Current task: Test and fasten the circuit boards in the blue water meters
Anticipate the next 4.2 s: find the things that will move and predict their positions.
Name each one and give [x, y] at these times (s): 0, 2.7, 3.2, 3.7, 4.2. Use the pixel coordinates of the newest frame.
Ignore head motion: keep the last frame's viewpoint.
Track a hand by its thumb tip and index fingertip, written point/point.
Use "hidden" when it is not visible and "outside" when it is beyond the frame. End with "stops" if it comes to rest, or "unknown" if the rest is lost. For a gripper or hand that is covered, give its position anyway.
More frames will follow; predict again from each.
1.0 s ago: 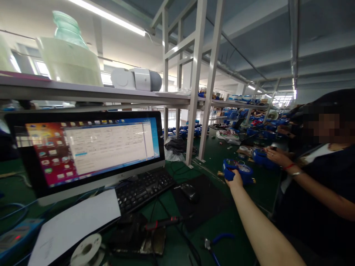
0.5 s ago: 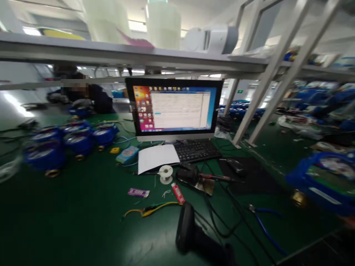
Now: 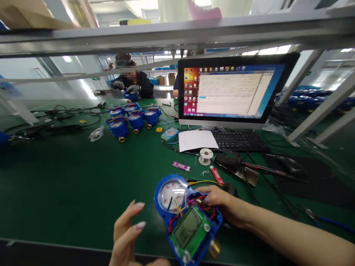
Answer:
blue water meter with open circuit board: [186, 218] [182, 208] stops
yellow and green clip test leads: [194, 182] outside [189, 265] [190, 261] [190, 258]
left hand: [160, 257]/[140, 227] [198, 254]/[196, 252] [193, 244]/[191, 243] [192, 240]/[192, 237] [192, 239]/[191, 234]
right hand: [207, 204]/[192, 204] [227, 257]/[215, 250] [216, 255]/[207, 249] stops

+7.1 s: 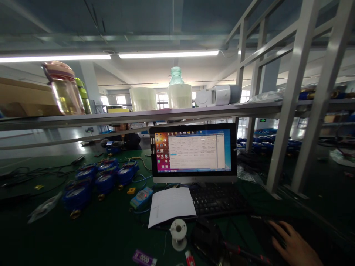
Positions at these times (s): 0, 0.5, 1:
black computer mouse: [277, 231] [279, 233] [268, 245]
right hand: [275, 235]/[270, 223] [272, 235]/[269, 223] outside

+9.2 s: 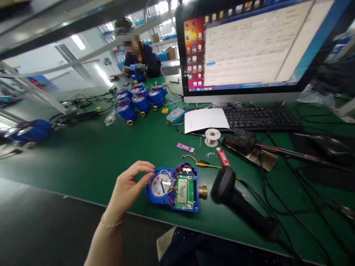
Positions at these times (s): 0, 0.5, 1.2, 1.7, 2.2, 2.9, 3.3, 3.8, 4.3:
blue water meter with open circuit board: [174, 188] [175, 185] [179, 174] stops
blue-handled cutting pliers: [348, 214] [270, 186] [224, 170] [221, 169] [221, 170] [221, 169] [221, 172] [218, 171] [217, 171]
left hand: [153, 174]/[153, 174] [176, 201]/[167, 185] [177, 172]/[181, 164] stops

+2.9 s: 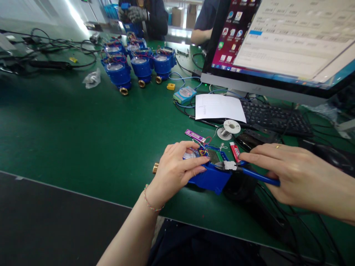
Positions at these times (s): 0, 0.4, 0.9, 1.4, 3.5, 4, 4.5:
blue water meter with open circuit board: [204, 168] [204, 169] [204, 168] [204, 168] [203, 172] [197, 179] [192, 186]
blue-handled cutting pliers: [244, 168] [242, 171] [240, 170] [239, 169] hidden outside [353, 226]
left hand: [204, 168]/[208, 160] [204, 167]/[208, 159] [204, 168]/[208, 160] [203, 167]/[208, 159] [198, 172]/[207, 166] unknown
right hand: [262, 167]/[238, 158] [269, 174]/[242, 160] [262, 169]/[238, 158] [258, 173]/[238, 159] unknown

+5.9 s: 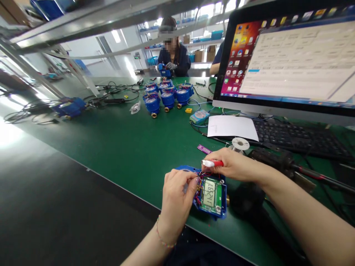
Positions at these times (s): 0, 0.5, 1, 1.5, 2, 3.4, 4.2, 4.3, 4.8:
blue water meter with open circuit board: [204, 192] [199, 189] [208, 194] [223, 198] [226, 197] [222, 193] [219, 191] stops
red lighter: [213, 163] [202, 160] [242, 207] [246, 195] [247, 199] [253, 238] [271, 221] [269, 221] [268, 219]
left hand: [195, 178]/[198, 181] [183, 171]/[186, 165] [191, 209]/[191, 195] [219, 207]/[209, 187] [220, 197]/[220, 200] [211, 204]/[219, 203] [228, 204]/[231, 210] stops
right hand: [202, 171]/[208, 176] [196, 162]/[205, 168] [226, 202]/[228, 213] [233, 191]/[233, 196] [236, 193]/[238, 198] [253, 225]/[239, 229] [247, 191]/[270, 231] [245, 194]/[269, 230] [247, 198]/[269, 230]

